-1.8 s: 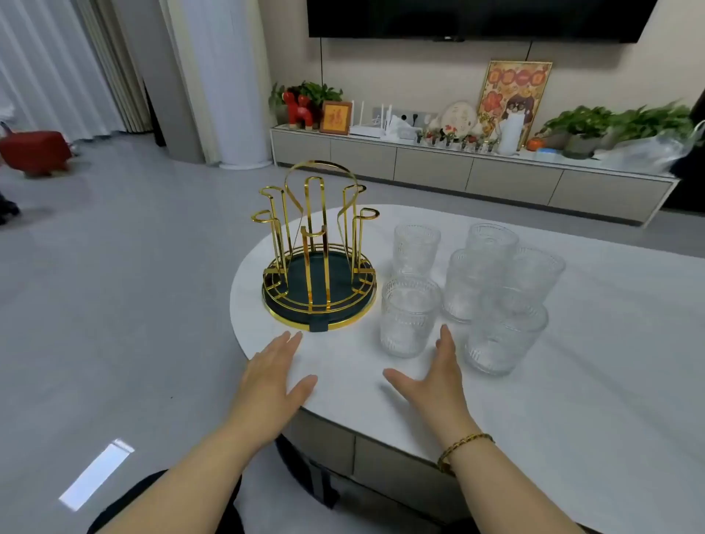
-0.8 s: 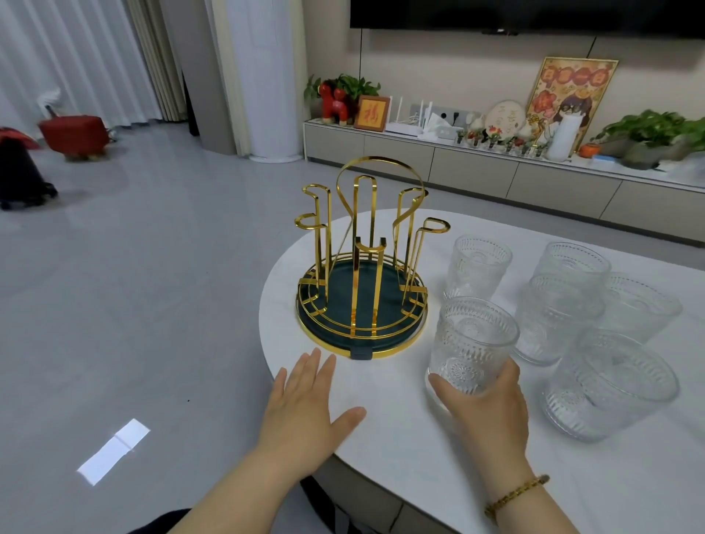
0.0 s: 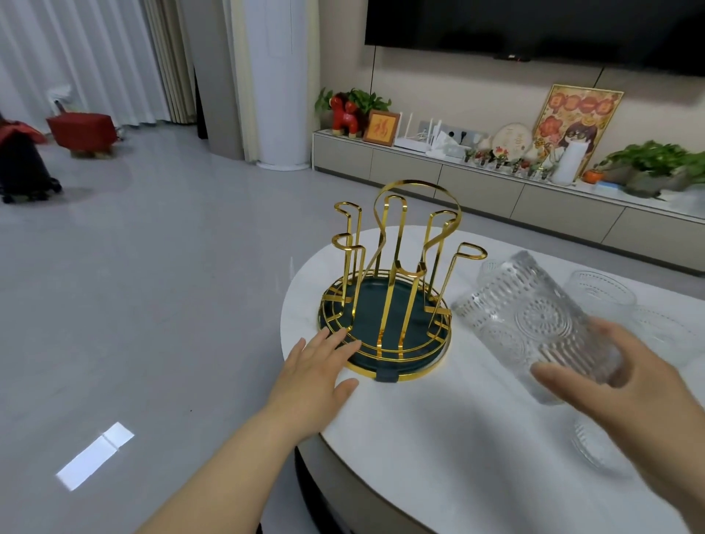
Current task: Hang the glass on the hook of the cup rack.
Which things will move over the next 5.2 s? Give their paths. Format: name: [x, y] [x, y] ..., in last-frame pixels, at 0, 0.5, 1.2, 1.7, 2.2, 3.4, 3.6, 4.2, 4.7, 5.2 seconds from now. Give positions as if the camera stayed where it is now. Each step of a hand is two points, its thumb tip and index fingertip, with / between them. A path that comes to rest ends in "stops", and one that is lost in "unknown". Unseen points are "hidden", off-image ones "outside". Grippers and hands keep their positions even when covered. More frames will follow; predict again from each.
clear ribbed glass: [538, 327] [482, 287] [395, 300] [401, 306] stops
clear ribbed glass: [608, 440] [608, 440] [608, 440] [608, 440] [608, 440] [642, 424] [638, 414] [607, 359] [507, 261] [493, 266]
left hand: [355, 368]/[362, 327] [345, 387]/[349, 326] [348, 388]/[346, 324] [348, 386]/[347, 323] [362, 395]/[366, 343] [420, 455]/[406, 404] [423, 447]/[409, 403] [353, 372]/[352, 330] [364, 382]/[359, 321] [367, 384]/[359, 321]
right hand: [519, 376]/[547, 322] [497, 318]/[510, 233] [384, 301]/[400, 232] [375, 257]/[391, 219] [482, 314]/[478, 296] [580, 435]/[682, 418] [578, 419]/[666, 412] [581, 379]/[626, 325] [496, 279]/[518, 225] [480, 279]/[492, 222]

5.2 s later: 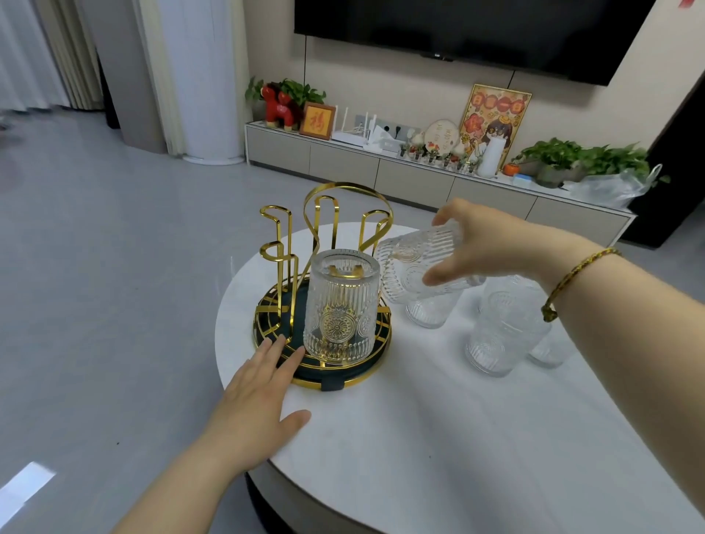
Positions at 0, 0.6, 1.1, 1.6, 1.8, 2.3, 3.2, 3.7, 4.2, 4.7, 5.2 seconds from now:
clear ribbed glass: [427, 264] [398, 284] stops
clear ribbed glass: [506, 335] [506, 335] [506, 335] [506, 335] [506, 335] [515, 332] [503, 253] [421, 193] [367, 223] stops
left hand: [312, 393]/[300, 328] [311, 395]/[301, 330] [312, 395]/[302, 332] [325, 426]/[317, 366] [372, 450]/[370, 395] [380, 464]/[366, 441] [306, 389]/[314, 367] [298, 356]/[279, 314] [294, 350]/[277, 310] [295, 350]/[280, 310] [302, 354]/[286, 312]
right hand: [415, 279]/[424, 221] [372, 287]/[385, 220] [387, 284]/[394, 219] [486, 344]/[502, 300] [505, 386]/[537, 356] [469, 347]/[536, 325] [485, 273]/[507, 240] [413, 189]/[448, 155] [348, 202]/[374, 180] [348, 197]/[359, 198] [418, 212]/[417, 210]

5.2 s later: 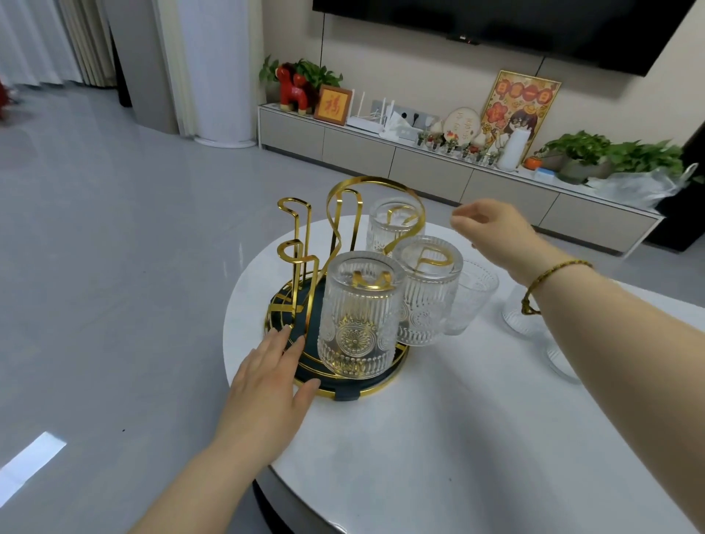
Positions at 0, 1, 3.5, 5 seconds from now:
clear ribbed glass: [470, 297] [463, 291] [338, 223] [347, 228]
clear ribbed glass: [563, 358] [563, 358] [563, 358] [595, 343]
left hand: [316, 361]/[299, 314] [368, 461]/[365, 439] [299, 373]/[297, 324] [426, 450]/[427, 416]
right hand: [449, 211]/[447, 209] [427, 310]/[486, 286] [335, 190]/[342, 184] [555, 361]/[634, 350]

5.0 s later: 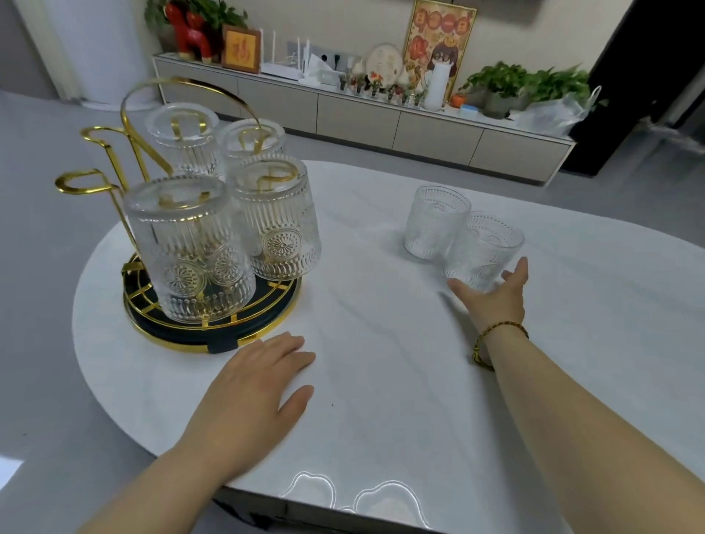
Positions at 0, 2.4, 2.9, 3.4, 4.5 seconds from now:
clear ribbed glass: [483, 254] hidden [100, 179] [113, 177] [113, 175]

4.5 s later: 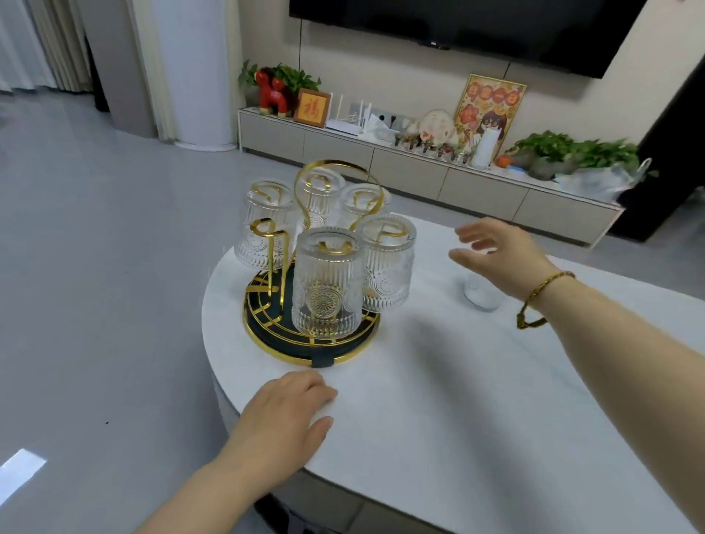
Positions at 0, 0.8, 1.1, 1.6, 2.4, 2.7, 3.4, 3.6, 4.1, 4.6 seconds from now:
clear ribbed glass: [484, 288] [495, 271] [501, 280] [492, 198] [252, 181] [255, 209] [257, 263] stops
left hand: [340, 420]/[344, 384] [359, 412]/[354, 399] [357, 412]/[351, 397] [308, 401]/[318, 381] [278, 374]/[289, 320] [280, 372]/[289, 317] [283, 376]/[291, 319] [285, 376]/[291, 320] stops
right hand: [444, 250]/[448, 232] [468, 281]/[513, 281] [474, 288]/[507, 280] [503, 214]/[479, 179] [226, 181]/[239, 97] [224, 211]/[233, 132] [216, 256]/[227, 191] [228, 220]/[236, 182] [303, 263]/[316, 201] [307, 278]/[311, 208]

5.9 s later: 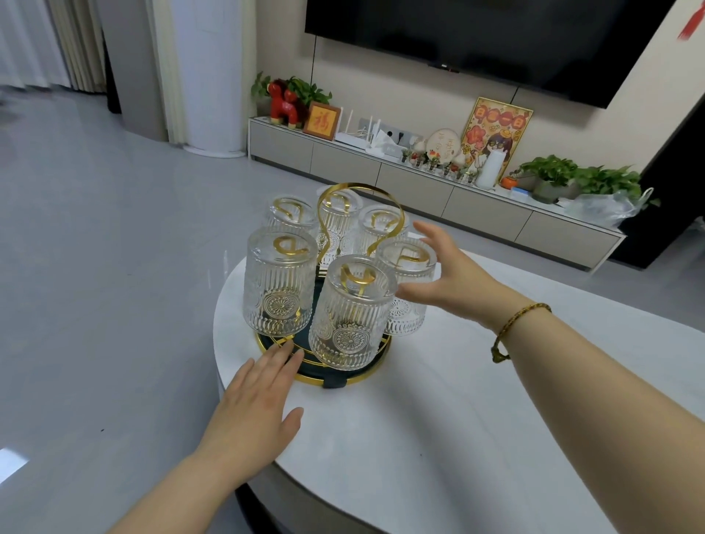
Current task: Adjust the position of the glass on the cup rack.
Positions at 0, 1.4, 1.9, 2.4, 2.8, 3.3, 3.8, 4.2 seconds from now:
clear ribbed glass: [338, 221] [338, 221] [338, 221] [338, 221] [338, 221] [332, 214] [329, 215] [327, 213]
left hand: [305, 389]/[299, 330] [302, 403]/[302, 343] [291, 423]/[296, 354] [294, 410]/[296, 352] [289, 419]/[296, 349] [289, 447]/[300, 355] stops
right hand: [389, 285]/[409, 218] [418, 205]/[415, 181] [361, 237]/[378, 223] [366, 232]/[385, 216] [366, 226]/[381, 213] [336, 226]/[329, 178] [329, 216]/[308, 184] [325, 220]/[316, 178]

